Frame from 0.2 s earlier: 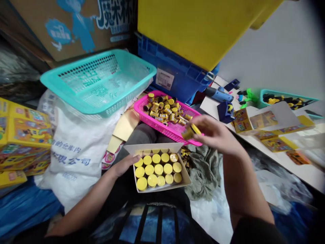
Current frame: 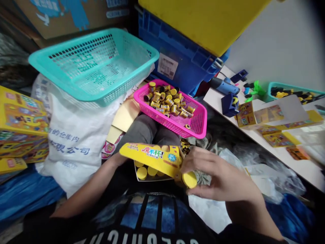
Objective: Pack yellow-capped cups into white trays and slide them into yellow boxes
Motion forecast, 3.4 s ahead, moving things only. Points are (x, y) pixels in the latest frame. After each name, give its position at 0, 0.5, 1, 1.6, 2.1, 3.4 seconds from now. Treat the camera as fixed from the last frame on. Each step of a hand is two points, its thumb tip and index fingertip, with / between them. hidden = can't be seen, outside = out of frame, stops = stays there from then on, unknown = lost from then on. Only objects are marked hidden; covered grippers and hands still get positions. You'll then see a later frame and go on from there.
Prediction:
yellow-capped cup: (187, 179) (164, 175) hidden hidden hidden hidden
yellow-capped cup: hidden hidden hidden (206, 130) (180, 168) (192, 173)
right hand: (193, 197)/(185, 181) (162, 180)/(156, 174) (184, 108)/(183, 109) (211, 133)/(207, 122) (173, 182)/(169, 167) (191, 181)/(185, 168)

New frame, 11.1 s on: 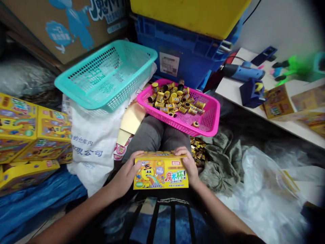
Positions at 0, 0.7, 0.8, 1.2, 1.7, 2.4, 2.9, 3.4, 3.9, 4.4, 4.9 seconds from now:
filled yellow window box: (161, 171) (161, 179) (162, 180) (162, 181) (162, 181) (162, 181) (162, 181) (160, 180) (160, 148) (159, 150) (152, 137)
left hand: (140, 162)/(145, 153) (135, 170)/(141, 163) (136, 169)/(142, 163) (142, 168)/(149, 163) (143, 158)/(149, 157) (145, 162)/(150, 161) (142, 178)/(149, 170) (142, 190)/(148, 164) (153, 162)/(145, 144) (143, 157)/(141, 143) (246, 89)/(249, 92)
right hand: (183, 157)/(177, 156) (175, 168)/(175, 166) (175, 169)/(172, 163) (175, 172)/(168, 165) (175, 163)/(169, 162) (175, 168)/(169, 162) (174, 180)/(170, 172) (178, 190)/(174, 188) (170, 144)/(171, 145) (207, 125)/(202, 121) (271, 84)/(272, 87)

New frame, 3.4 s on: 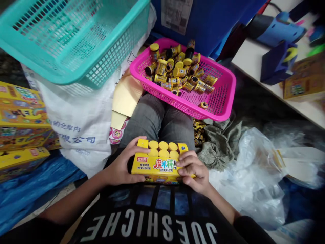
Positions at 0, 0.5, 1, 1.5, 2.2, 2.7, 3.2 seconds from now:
filled yellow window box: (160, 161) (160, 131) (158, 132) (150, 118) stops
left hand: (143, 181)/(148, 153) (153, 149)/(143, 130) (142, 145)/(138, 129) (292, 54)/(293, 59) (271, 69)/(283, 45) (318, 44)/(294, 48) (225, 123)/(220, 124)
right hand: (183, 183)/(177, 178) (172, 130)/(174, 131) (225, 109)/(219, 104) (310, 50)/(309, 54) (281, 76)/(267, 80) (308, 76)/(279, 89) (216, 140)/(205, 132)

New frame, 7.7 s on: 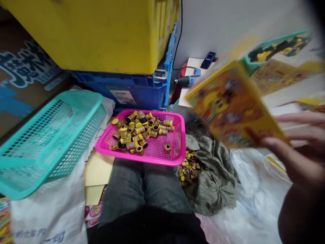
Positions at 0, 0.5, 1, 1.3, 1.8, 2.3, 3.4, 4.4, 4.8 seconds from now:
yellow window box with white interior: hidden (119, 230) (128, 206) (122, 198) (124, 200) (111, 200) (112, 205) stops
yellow-capped cup: hidden hidden (153, 146) (122, 209) (107, 216) (88, 218) (93, 225) stops
yellow-capped cup: hidden hidden hidden hidden hidden (116, 146) (102, 215) stops

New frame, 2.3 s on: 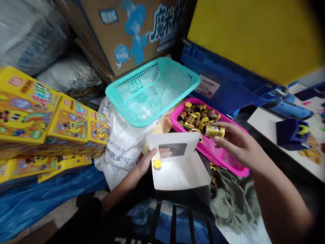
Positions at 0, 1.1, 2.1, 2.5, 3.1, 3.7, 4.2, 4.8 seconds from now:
yellow window box with white interior: (178, 164) (173, 167) (171, 165) (171, 165) (167, 165) (172, 168) (173, 167) (178, 168)
yellow-capped cup: (157, 164) (156, 170) (155, 170) (155, 170) (155, 170) (158, 171) (164, 172) (170, 173)
yellow-capped cup: (214, 131) (164, 169) (163, 168) (162, 168) (163, 169) (165, 170) (170, 171) (176, 171)
yellow-capped cup: hidden hidden (170, 166) (170, 166) (170, 166) (173, 168) (177, 170) (183, 170)
yellow-capped cup: hidden hidden hidden (219, 141) (191, 167) (239, 189) (284, 219) (259, 207)
left hand: (158, 149)/(169, 155) (153, 150)/(164, 153) (151, 150)/(163, 152) (151, 150)/(163, 152) (151, 151)/(163, 153) (156, 152)/(166, 153) (165, 153)/(166, 151) (171, 154)/(171, 152)
right hand: (212, 141)/(208, 129) (189, 129)/(186, 127) (200, 138)/(203, 138) (222, 139)/(210, 136) (195, 150)/(183, 152) (243, 179)/(230, 164) (290, 214)/(291, 209) (267, 200)/(262, 190)

